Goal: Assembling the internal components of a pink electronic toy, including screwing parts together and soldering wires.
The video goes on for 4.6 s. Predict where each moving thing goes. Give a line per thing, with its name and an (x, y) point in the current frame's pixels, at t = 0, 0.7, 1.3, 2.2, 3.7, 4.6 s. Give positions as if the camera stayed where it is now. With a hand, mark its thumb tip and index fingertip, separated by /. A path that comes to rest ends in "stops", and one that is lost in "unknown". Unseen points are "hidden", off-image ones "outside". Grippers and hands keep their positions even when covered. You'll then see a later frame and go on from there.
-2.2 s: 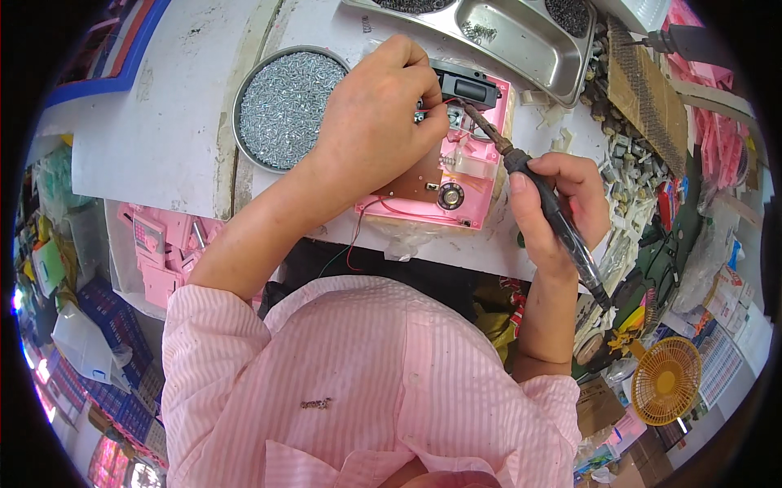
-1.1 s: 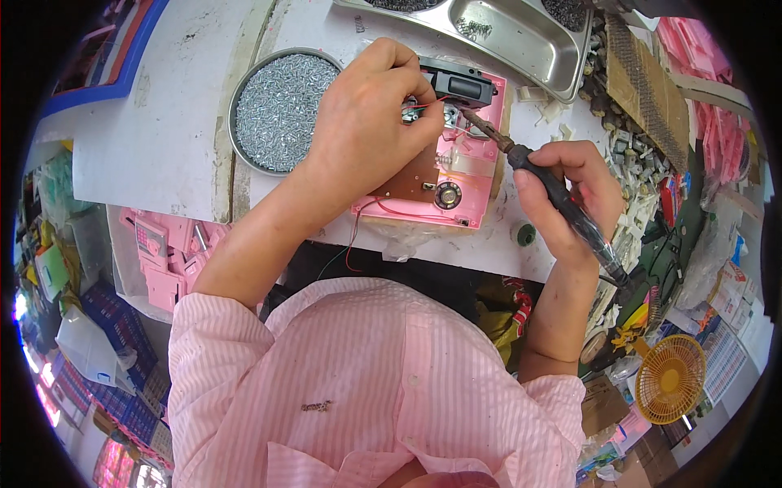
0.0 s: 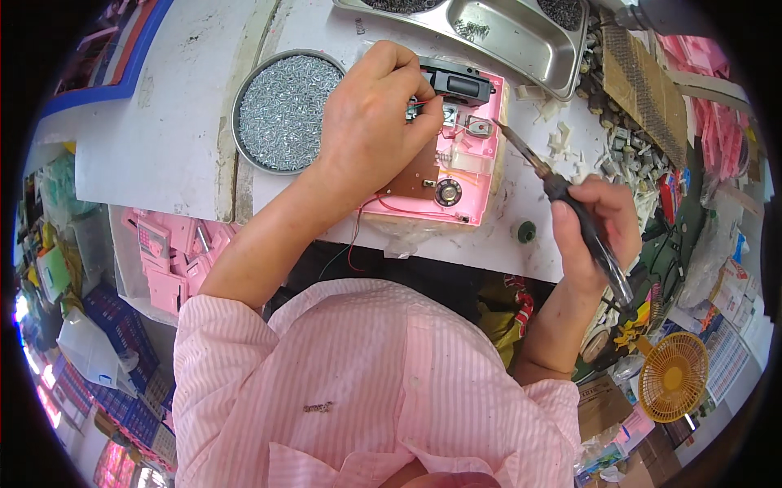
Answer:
black soldering iron: (571, 207) (612, 238) (607, 256) (539, 194) (510, 169) (535, 257)
left hand: (430, 103)/(422, 95) (449, 179)/(455, 171) (449, 197)/(454, 191) (442, 169)/(447, 160) (455, 172)/(449, 163) (438, 178)/(442, 169)
right hand: (550, 204)/(575, 188) (604, 235)/(627, 228) (595, 250)/(620, 240) (499, 203)/(531, 158) (482, 175)/(504, 133) (510, 248)/(515, 229)

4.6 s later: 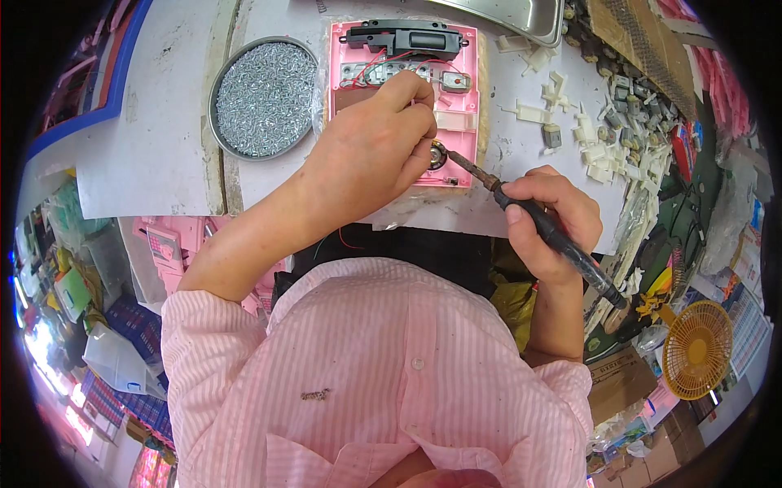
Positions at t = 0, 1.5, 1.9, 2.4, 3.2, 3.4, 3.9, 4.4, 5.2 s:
black soldering iron: (535, 217) (549, 219) (537, 217) (655, 270) hidden hidden hidden hidden hidden
left hand: (421, 142)/(423, 132) (419, 152)/(427, 141) (420, 155)/(426, 143) (412, 149)/(416, 142) (401, 145)/(415, 111) (374, 119)/(378, 68) (424, 97)/(443, 78) (404, 91)/(401, 78) (385, 130)/(423, 71)
right hand: (506, 209)/(510, 188) (529, 213)/(534, 191) (512, 210)/(516, 188) (657, 266)/(664, 258) (646, 290)/(639, 270) (513, 247)/(526, 208) (459, 160)/(474, 134) (470, 85)/(485, 95) (600, 332)/(598, 318)

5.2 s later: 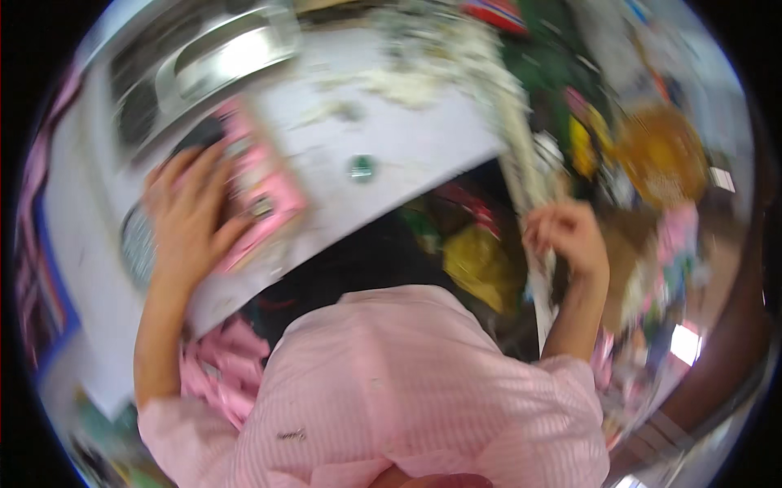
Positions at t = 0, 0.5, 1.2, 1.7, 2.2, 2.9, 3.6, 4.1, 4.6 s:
left hand: (240, 211)/(230, 155) (231, 206)/(224, 154) (235, 206)/(229, 153) (254, 233)/(244, 152) (257, 237)/(248, 161) (260, 237)/(249, 156) (268, 240)/(249, 160) (269, 240)/(254, 171) (252, 224)/(234, 162)
right hand: (545, 223)/(533, 213) (604, 229)/(602, 224) (574, 248)/(588, 239) (592, 233)/(589, 239) (261, 138)/(279, 130) (277, 124)/(286, 122) (269, 135)/(283, 128) outside unknown

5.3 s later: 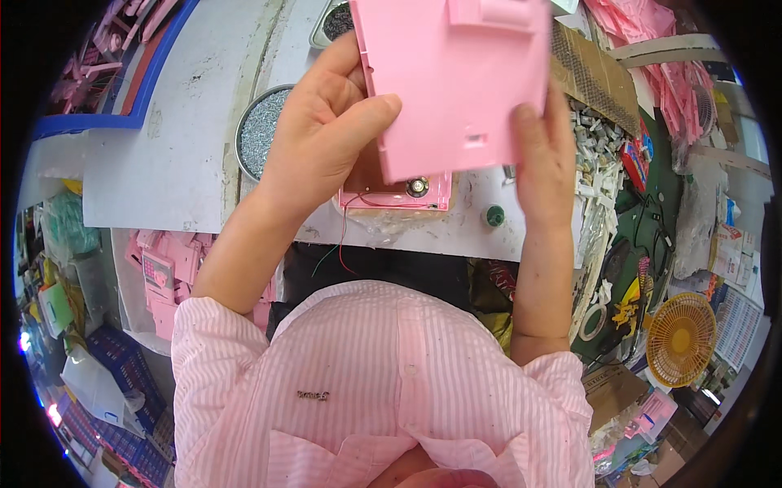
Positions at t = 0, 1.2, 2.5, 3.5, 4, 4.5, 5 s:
pink plastic cover panel: (452, 79) (391, 142) (392, 132) stops
grey electric screwdriver: outside outside outside (571, 176) (590, 212) (593, 214) (602, 211)
left hand: (398, 98)/(402, 30) (356, 190)/(340, 131) (297, 143)/(291, 137) (397, 193)/(394, 186) (415, 162)/(396, 165) (427, 204)/(423, 197) (440, 202)/(442, 193)
right hand: (508, 104)/(556, 58) (426, 177)/(440, 129) outside (540, 203)/(527, 86) (506, 194)/(526, 157) (514, 212)/(528, 156) (543, 215)/(554, 154)

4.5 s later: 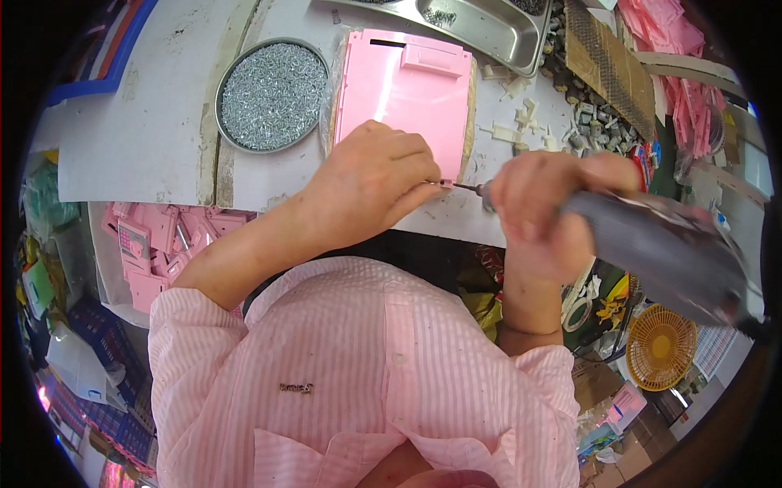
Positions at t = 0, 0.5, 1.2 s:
grey electric screwdriver: (629, 242) (641, 241) (652, 145)
left hand: (433, 185)/(431, 177) (448, 184)/(452, 175) (281, 71)/(276, 65)
right hand: (552, 225)/(573, 162) (588, 238)/(605, 168) (587, 107)/(594, 56)

